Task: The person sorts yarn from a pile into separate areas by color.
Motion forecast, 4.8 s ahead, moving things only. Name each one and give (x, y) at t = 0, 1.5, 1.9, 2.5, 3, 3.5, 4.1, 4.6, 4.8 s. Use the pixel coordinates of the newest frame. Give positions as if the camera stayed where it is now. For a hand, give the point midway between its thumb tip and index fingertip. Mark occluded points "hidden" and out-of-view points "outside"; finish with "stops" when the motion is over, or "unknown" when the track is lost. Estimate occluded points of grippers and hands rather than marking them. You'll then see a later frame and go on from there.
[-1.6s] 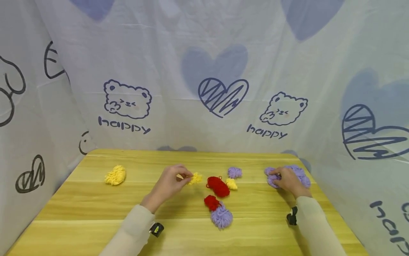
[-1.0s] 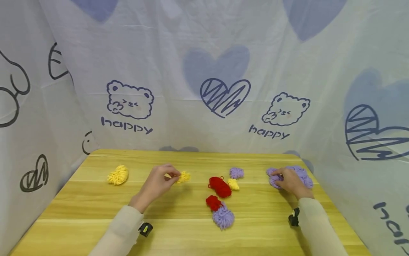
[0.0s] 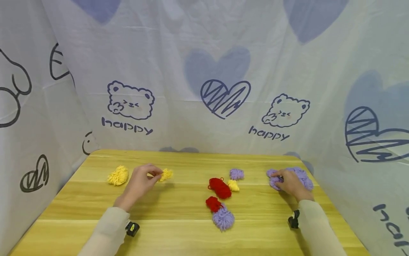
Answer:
small yellow yarn bundle: (166, 175) (140, 168) (136, 169) (135, 172) (135, 173) stops
left hand: (164, 172) (139, 167) (135, 167) (134, 170) (135, 170) (142, 164) (155, 167) (189, 177) (202, 179)

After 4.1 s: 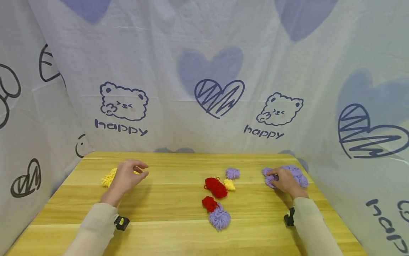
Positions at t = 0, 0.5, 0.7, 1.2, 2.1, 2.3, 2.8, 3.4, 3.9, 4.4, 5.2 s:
large red yarn ball: (216, 188) (216, 188) (216, 188) (216, 188) (219, 188) (218, 189) (213, 188) (202, 186) (188, 184) (174, 185) (133, 202)
left hand: (150, 168) (184, 177) (198, 179) (213, 179) (219, 185) (217, 185) (210, 184) (201, 182) (187, 180) (173, 181) (136, 195)

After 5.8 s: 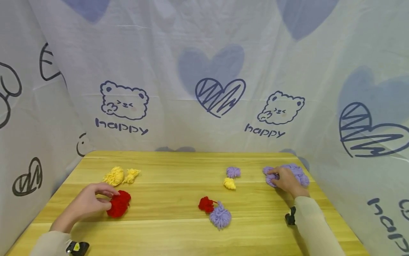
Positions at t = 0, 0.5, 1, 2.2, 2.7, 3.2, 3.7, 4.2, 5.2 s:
large red yarn ball: (119, 203) (114, 206) (114, 206) (103, 209) stops
left hand: (119, 197) (116, 200) (121, 203) (109, 205) stops
right hand: (265, 175) (264, 175) (264, 175) (264, 174) (257, 166) (242, 167) (230, 168) (228, 171) (231, 173)

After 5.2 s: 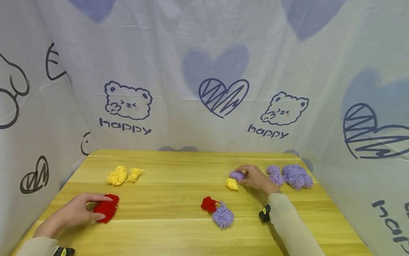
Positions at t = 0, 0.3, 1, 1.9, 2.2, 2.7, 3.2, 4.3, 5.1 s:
small purple yarn bundle: (237, 176) (237, 175) (238, 175) (240, 176) (244, 174) (254, 173) (262, 173) (264, 176) (264, 177)
right hand: (234, 174) (234, 174) (234, 174) (237, 175) (240, 173) (249, 172) (256, 172) (260, 174) (237, 179)

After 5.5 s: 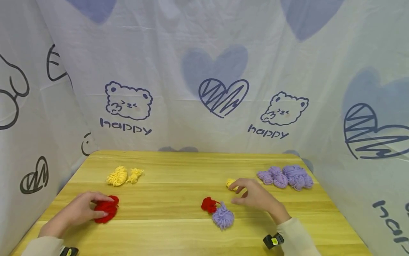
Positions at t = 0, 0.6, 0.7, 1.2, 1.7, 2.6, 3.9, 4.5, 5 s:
fluffy purple yarn ball: (223, 217) (222, 217) (223, 217) (223, 218) (223, 217) (224, 218) (235, 195) (240, 186) (244, 181)
right hand: (228, 192) (221, 207) (220, 208) (219, 213) (218, 214) (220, 214) (233, 192) (238, 184) (241, 178)

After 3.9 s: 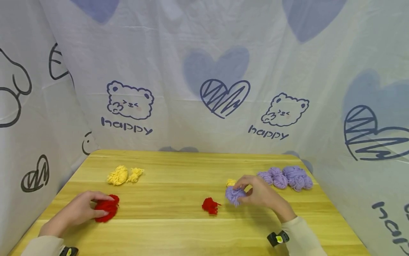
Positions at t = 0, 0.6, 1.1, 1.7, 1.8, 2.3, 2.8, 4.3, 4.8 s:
fluffy purple yarn ball: (235, 196) (240, 186) (244, 181) (249, 177) (249, 176) (251, 176) (252, 178) stops
right hand: (233, 192) (238, 184) (242, 179) (245, 175) (245, 174) (246, 173) (248, 175) stops

